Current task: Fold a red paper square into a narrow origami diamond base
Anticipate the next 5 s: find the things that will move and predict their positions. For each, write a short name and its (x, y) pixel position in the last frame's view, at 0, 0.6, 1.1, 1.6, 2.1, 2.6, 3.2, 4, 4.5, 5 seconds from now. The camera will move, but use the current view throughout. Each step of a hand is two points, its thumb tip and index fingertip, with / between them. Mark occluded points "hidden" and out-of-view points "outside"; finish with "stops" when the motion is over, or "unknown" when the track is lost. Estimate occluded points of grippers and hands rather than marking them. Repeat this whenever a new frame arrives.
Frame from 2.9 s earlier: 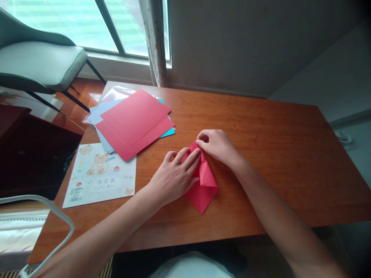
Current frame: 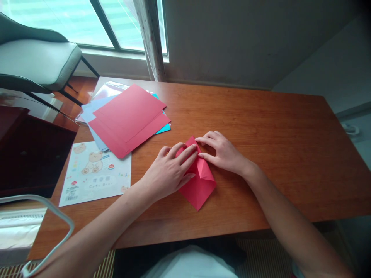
left hand: (193, 172)/(198, 155) (194, 173)/(197, 156) (193, 173)/(199, 154) (194, 173)/(199, 155) (194, 173)/(199, 155) (193, 172)/(199, 155) (194, 173)/(198, 155) (194, 172)/(200, 150) (182, 163)/(175, 147) (183, 159)/(179, 142)
right hand: (200, 153)/(194, 143) (197, 146)/(196, 140) (197, 144)/(194, 133) (191, 129)/(191, 120) (202, 153)/(200, 139) (194, 133)/(196, 120) (203, 156)/(204, 134) (193, 127)/(196, 113) (209, 151)/(202, 142) (204, 158)/(198, 153)

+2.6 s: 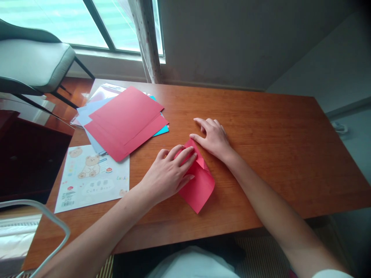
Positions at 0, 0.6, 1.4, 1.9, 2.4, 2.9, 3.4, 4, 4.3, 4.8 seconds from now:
left hand: (192, 173)/(198, 156) (193, 174)/(197, 156) (192, 174)/(198, 151) (180, 164)/(174, 149) (182, 160)/(178, 143) (193, 171)/(185, 150) (184, 176)/(188, 152) (185, 181)/(195, 157) (195, 184)/(195, 159) (196, 185)/(195, 160)
right hand: (192, 134)/(193, 122) (202, 157)/(202, 136) (191, 129)/(194, 115) (207, 152)/(200, 144) (203, 159)/(196, 154) (198, 164)/(192, 150) (190, 170)/(189, 155) (200, 163)/(192, 148) (198, 159)/(190, 144) (197, 158)/(189, 144)

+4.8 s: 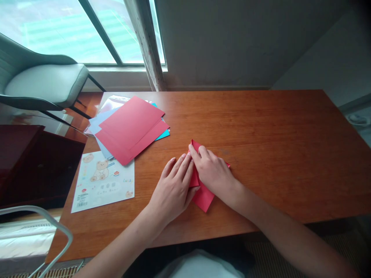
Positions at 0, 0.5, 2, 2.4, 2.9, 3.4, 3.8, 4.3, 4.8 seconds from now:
left hand: (198, 186)/(196, 161) (198, 187)/(196, 162) (188, 181)/(197, 162) (189, 182)/(197, 163) (190, 181)/(197, 163) stops
right hand: (198, 159)/(190, 146) (199, 158)/(192, 147) (206, 167)/(195, 154) (205, 167)/(192, 153) (199, 159)/(191, 145) (199, 157)/(192, 143) (197, 156)/(192, 142) (197, 155)/(191, 142) (197, 153)/(192, 146)

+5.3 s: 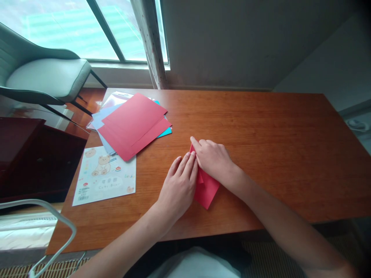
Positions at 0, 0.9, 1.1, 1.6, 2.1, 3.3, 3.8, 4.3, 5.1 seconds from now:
right hand: (198, 151)/(193, 138) (193, 138)/(193, 133) (193, 139)/(192, 134) (194, 137)/(192, 133) (194, 136)/(192, 133) (193, 138)/(191, 134) (192, 142)/(192, 135) (191, 148)/(190, 135) (193, 141)/(191, 134)

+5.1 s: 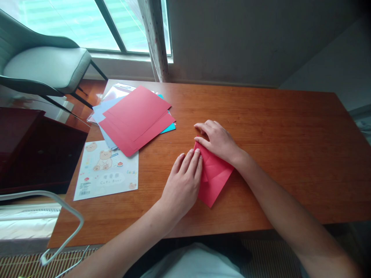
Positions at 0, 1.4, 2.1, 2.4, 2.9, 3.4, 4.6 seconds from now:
creased red origami paper square: (208, 170) (208, 170) (209, 170) (208, 169) (209, 169) (208, 169) (192, 174)
left hand: (196, 177)/(202, 157) (196, 176)/(202, 157) (196, 176)/(201, 157) (195, 176)/(201, 157) (195, 176)/(201, 157) (195, 176)/(201, 157) (194, 153)/(196, 152)
right hand: (197, 138)/(194, 131) (195, 141)/(194, 131) (192, 150)/(190, 125) (194, 145)/(189, 122) (193, 149)/(185, 121) (197, 136)/(186, 117) (217, 173)/(219, 148)

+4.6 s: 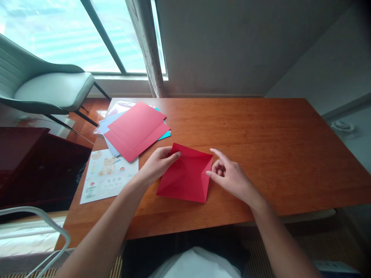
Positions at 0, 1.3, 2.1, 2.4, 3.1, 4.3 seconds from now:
creased red origami paper square: (186, 173) (194, 159) (194, 163) (192, 164) stops
left hand: (186, 153)/(189, 154) (170, 166)/(169, 157) (189, 154)/(189, 142) (190, 151)/(189, 138) (189, 149)/(188, 136) (188, 162)/(194, 148)
right hand: (208, 171)/(209, 150) (217, 150)/(215, 148) (212, 155)/(213, 156) (207, 162)/(198, 155) (200, 169)/(192, 165) (201, 170)/(190, 166)

